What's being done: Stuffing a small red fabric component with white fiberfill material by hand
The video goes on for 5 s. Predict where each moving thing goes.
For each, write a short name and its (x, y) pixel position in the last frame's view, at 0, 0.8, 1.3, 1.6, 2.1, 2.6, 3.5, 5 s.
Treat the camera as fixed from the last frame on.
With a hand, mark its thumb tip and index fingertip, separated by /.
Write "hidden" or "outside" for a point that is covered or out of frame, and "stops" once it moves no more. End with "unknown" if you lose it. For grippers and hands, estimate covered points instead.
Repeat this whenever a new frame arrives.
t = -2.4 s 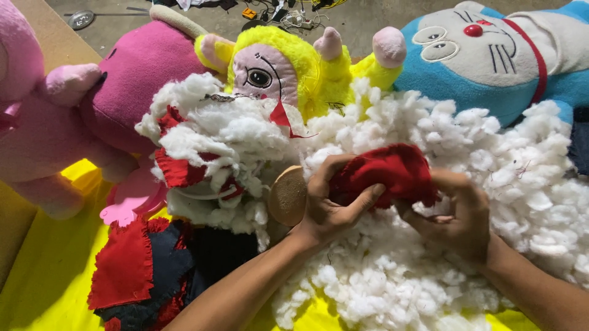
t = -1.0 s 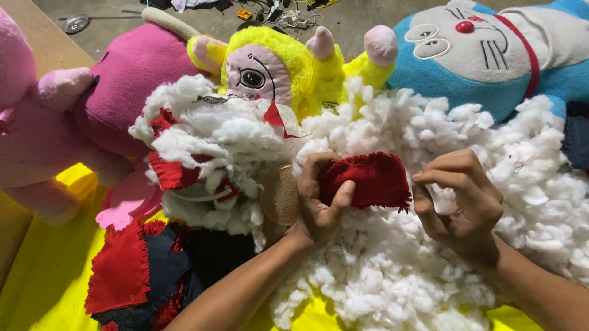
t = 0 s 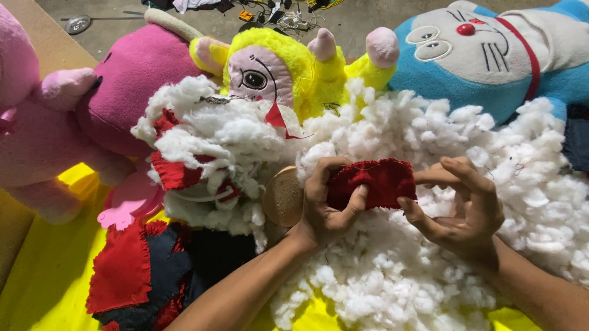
small red fabric pouch: (372, 184) (375, 188) (372, 192) (372, 190) (353, 160) (359, 155) (355, 143) (374, 174)
white fiberfill tuft: hidden hidden hidden hidden hidden hidden (410, 169) (441, 178)
left hand: (362, 191)/(352, 167) (364, 193)/(356, 169) (361, 188)/(355, 171) (360, 186)/(354, 170) (317, 163)/(315, 148) (356, 177)/(323, 140) (357, 183)/(364, 163) (367, 193)/(353, 159)
right hand: (402, 200)/(443, 162) (408, 225)/(427, 152) (397, 241)/(395, 152) (400, 233)/(405, 155) (398, 193)/(396, 170) (409, 173)/(416, 157) (410, 181)/(431, 162) (430, 181)/(453, 173)

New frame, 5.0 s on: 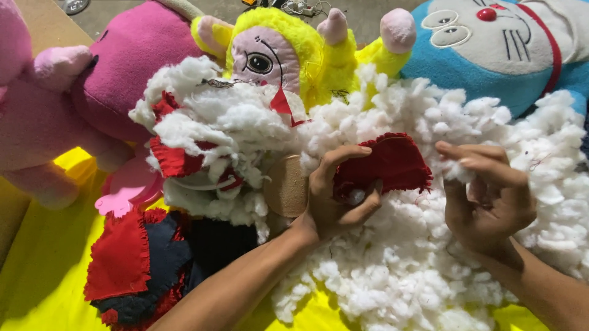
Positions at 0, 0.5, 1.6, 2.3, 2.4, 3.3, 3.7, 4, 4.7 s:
white fiberfill tuft: (456, 171) (450, 177) (435, 172) (432, 167) (430, 167) (448, 157) (442, 161) (436, 160) (424, 162)
left hand: (375, 186)/(363, 150) (366, 190)/(360, 141) (379, 198)/(371, 147) (379, 196)/(370, 145) (379, 197)/(371, 145) (375, 192)/(365, 144) (376, 195)/(367, 146) stops
right hand: (443, 173)/(468, 166) (439, 180)/(473, 161) (433, 186)/(433, 167) (415, 192)/(434, 174) (414, 194)/(432, 174) (440, 174)/(460, 161) (437, 178)/(452, 167) (433, 182)/(444, 165) (435, 169)/(438, 155)

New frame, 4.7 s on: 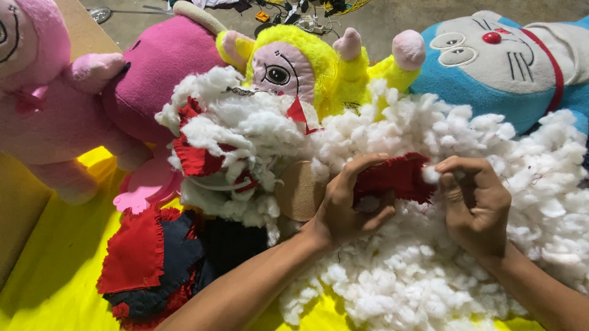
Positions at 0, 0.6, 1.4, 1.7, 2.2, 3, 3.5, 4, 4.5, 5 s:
small red fabric pouch: (395, 178) (397, 177) (395, 184) (394, 184) (393, 180) (391, 188) (388, 182) (387, 186) (392, 195) (393, 190)
white fiberfill tuft: (431, 174) (441, 166) (443, 190) hidden hidden hidden (422, 181) (425, 178) hidden hidden
left hand: (388, 202)/(381, 156) (388, 196)/(378, 156) (388, 204)/(389, 161) (389, 203)/(386, 169) (397, 200)/(389, 171) (393, 204)/(394, 182) (387, 203)/(386, 167) (394, 202)/(388, 174) (401, 209)/(396, 185) (395, 203)/(389, 174)
right hand: (441, 180)/(444, 168) (447, 178)/(450, 165) (423, 199)/(438, 181) (427, 185)/(428, 174) (420, 197)/(443, 149) (418, 199)/(440, 156) (428, 190)/(440, 155) (424, 201)/(457, 174) (421, 223)/(426, 160) (430, 205)/(447, 152)

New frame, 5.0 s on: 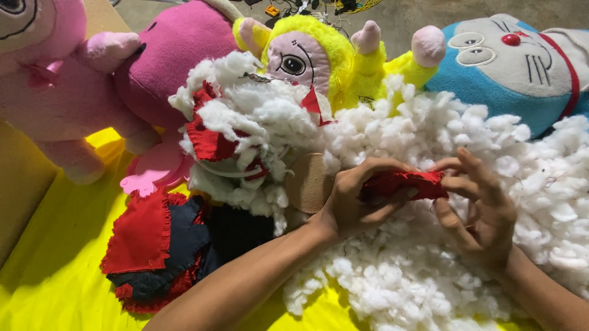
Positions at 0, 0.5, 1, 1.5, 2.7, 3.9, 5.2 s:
small red fabric pouch: (405, 185) (405, 185) (407, 187) (410, 190) (404, 186) (428, 179) (417, 180)
left hand: (407, 198)/(404, 168) (401, 192)/(402, 172) (402, 185)/(400, 171) (404, 184)/(401, 172) (391, 182)/(400, 166) (396, 197)/(402, 172) (400, 189)/(406, 173)
right hand: (440, 203)/(463, 149) (429, 204)/(455, 152) (418, 207)/(434, 154) (414, 211)/(426, 162) (413, 210)/(443, 157) (425, 203)/(435, 174) (426, 194)/(430, 181)

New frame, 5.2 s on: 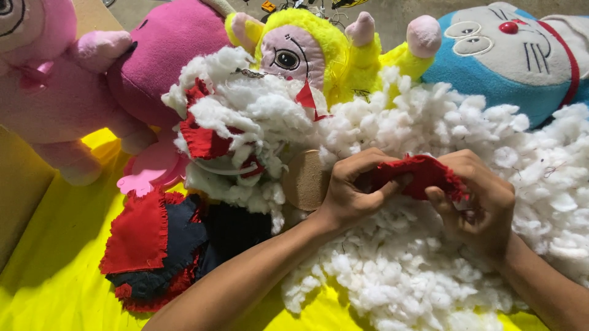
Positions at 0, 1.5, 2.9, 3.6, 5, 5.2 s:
small red fabric pouch: (416, 176) (428, 167) (372, 130) (403, 153) (410, 179) (413, 182)
white fiberfill tuft: hidden hidden hidden (425, 170) (445, 188) (440, 184)
left hand: (399, 185)/(404, 169) (404, 186)/(399, 165) (376, 141)/(357, 113) (396, 178)/(382, 140) (403, 188)/(408, 165) (402, 190)/(408, 169)
right hand: (426, 190)/(429, 176) (431, 182)/(431, 162) (412, 208)/(413, 181) (435, 176)/(449, 168) (438, 187)/(462, 192) (434, 188)/(447, 187)

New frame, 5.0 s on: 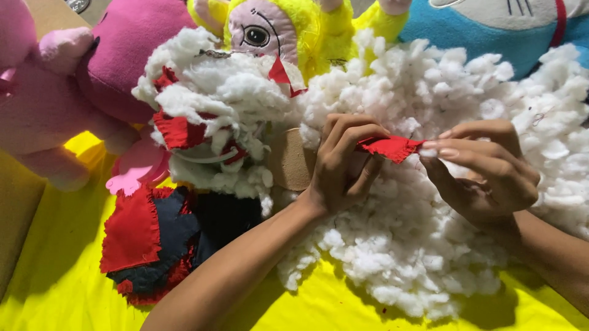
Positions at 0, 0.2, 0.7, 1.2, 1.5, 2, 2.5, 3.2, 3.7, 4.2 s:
small red fabric pouch: (390, 147) (394, 150) (394, 152) (395, 150) (395, 157) (401, 151) (344, 119) (364, 111) (370, 125) (396, 186)
white fiberfill tuft: hidden hidden hidden hidden hidden hidden hidden (403, 125) (432, 120) (395, 147)
left hand: (384, 157)/(385, 133) (384, 159)/(386, 137) (387, 156)/(395, 141) (384, 152)/(393, 138) (386, 155)/(393, 139) (379, 147)/(377, 128) (319, 122)/(327, 111) (352, 129)/(334, 111) (377, 144)/(354, 111) (401, 176)/(408, 173)
right hand: (421, 152)/(444, 153) (418, 153)/(429, 150) (401, 163)/(415, 161) (398, 165)/(415, 160) (393, 175)/(393, 160) (402, 179)/(402, 152) (403, 153)/(405, 127) (414, 130)/(421, 97) (435, 131)/(446, 117) (417, 164)/(414, 152)

